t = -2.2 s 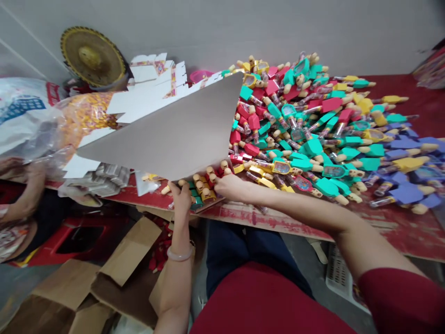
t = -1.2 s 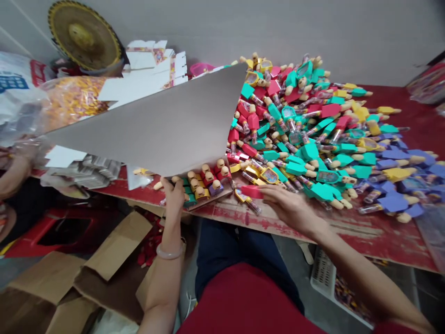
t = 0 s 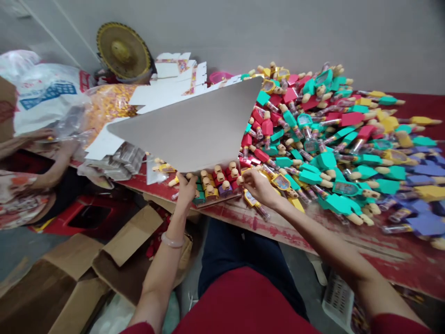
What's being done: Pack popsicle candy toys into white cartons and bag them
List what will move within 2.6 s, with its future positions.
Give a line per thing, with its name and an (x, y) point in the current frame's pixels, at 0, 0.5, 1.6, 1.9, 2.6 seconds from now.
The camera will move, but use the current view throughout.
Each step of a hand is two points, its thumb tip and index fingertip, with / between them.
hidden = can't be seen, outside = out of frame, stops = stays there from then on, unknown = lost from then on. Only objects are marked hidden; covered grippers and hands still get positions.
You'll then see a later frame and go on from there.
printed carton filled with toys: (200, 141) (223, 207) (221, 183) (218, 185) (255, 204)
left hand: (209, 171)/(199, 173) (214, 229)/(205, 211) (209, 209)/(211, 209) (188, 173)/(190, 169) (170, 176)/(163, 174)
right hand: (255, 182)/(250, 177) (272, 206)/(267, 211) (257, 194)/(255, 194) (245, 159)/(243, 146) (234, 191)/(227, 171)

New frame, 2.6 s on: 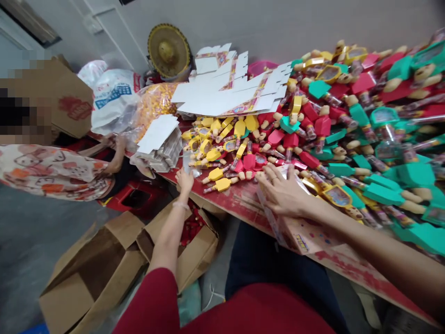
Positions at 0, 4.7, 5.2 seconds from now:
printed carton filled with toys: (299, 218) (293, 214) (289, 242)
clear plastic bag: (187, 164) (292, 299) (281, 284)
left hand: (204, 173)/(199, 170) (257, 208)/(249, 209) unknown
right hand: (273, 198)/(266, 175) (391, 271)/(390, 287) unknown

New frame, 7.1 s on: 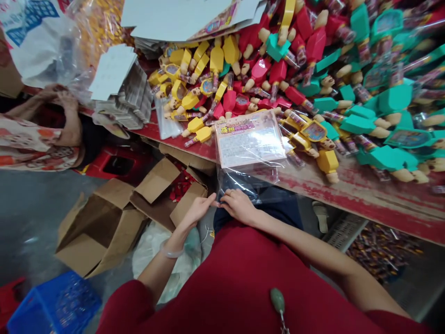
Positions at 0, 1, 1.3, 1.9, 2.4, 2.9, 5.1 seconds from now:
printed carton filled with toys: (249, 141) (249, 141) (249, 141) (254, 153) (255, 163) (246, 158) hidden
white folding carton: (198, 19) (198, 19) (198, 19) (198, 19) (198, 19) hidden (224, 17)
left hand: (231, 193)/(232, 206) (229, 197)/(227, 206) (216, 183)/(215, 169) (225, 187)/(231, 186) (230, 176)/(229, 185) (237, 167)/(236, 162) (282, 50)/(273, 61)
right hand: (233, 203)/(233, 202) (344, 230)/(342, 233) unknown

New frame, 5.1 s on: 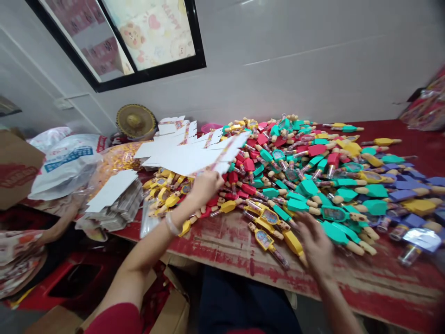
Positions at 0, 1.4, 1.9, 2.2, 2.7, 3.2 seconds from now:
white folding carton: (202, 156) hidden (241, 195) (241, 195) (258, 195) (254, 191)
left hand: (230, 177)/(228, 180) (265, 197)/(262, 192) (277, 216)/(280, 199) (284, 206)/(283, 190) (219, 180)/(227, 163) (229, 179)/(227, 167)
right hand: (297, 216)/(297, 206) (328, 178)/(308, 157) (319, 224)/(305, 185) (286, 229)/(289, 185) (306, 194)/(319, 172) unknown

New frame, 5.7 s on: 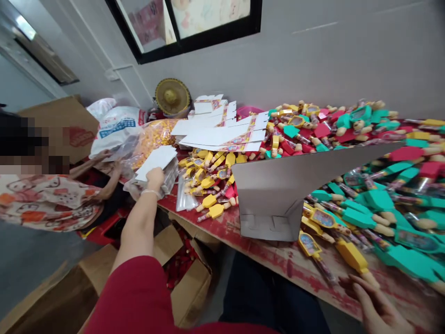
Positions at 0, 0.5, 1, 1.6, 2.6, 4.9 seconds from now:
white folding carton: (278, 193) (278, 193) (278, 193) (278, 193) (278, 193) (277, 168)
pink and white cardboard insert: (156, 161) (134, 148) (261, 270) (306, 286) (291, 272) (278, 228)
left hand: (177, 172)/(174, 173) (139, 179)/(145, 176) (265, 271)/(246, 247) (312, 274)/(308, 278) (294, 258)/(291, 272) (261, 210)/(247, 200)
right hand: (366, 283)/(362, 277) (323, 262)/(318, 253) (293, 268)/(291, 259) (318, 259)/(297, 252) (304, 252)/(313, 236) (309, 215)/(303, 219)

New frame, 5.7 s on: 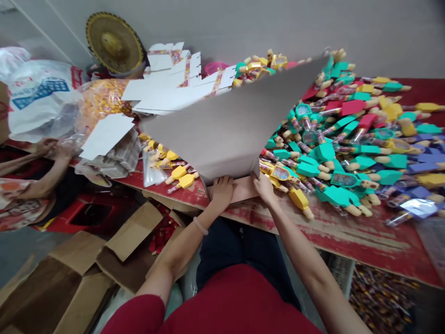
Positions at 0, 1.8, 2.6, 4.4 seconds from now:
white folding carton: (229, 137) hidden (237, 142) (239, 144)
pink and white cardboard insert: (240, 190) (231, 201) stops
yellow popsicle candy toy: hidden (220, 179) (215, 182) (215, 190)
right hand: (266, 173)/(263, 175) (228, 184)/(236, 172) (287, 173)/(299, 164) (234, 188)/(226, 182)

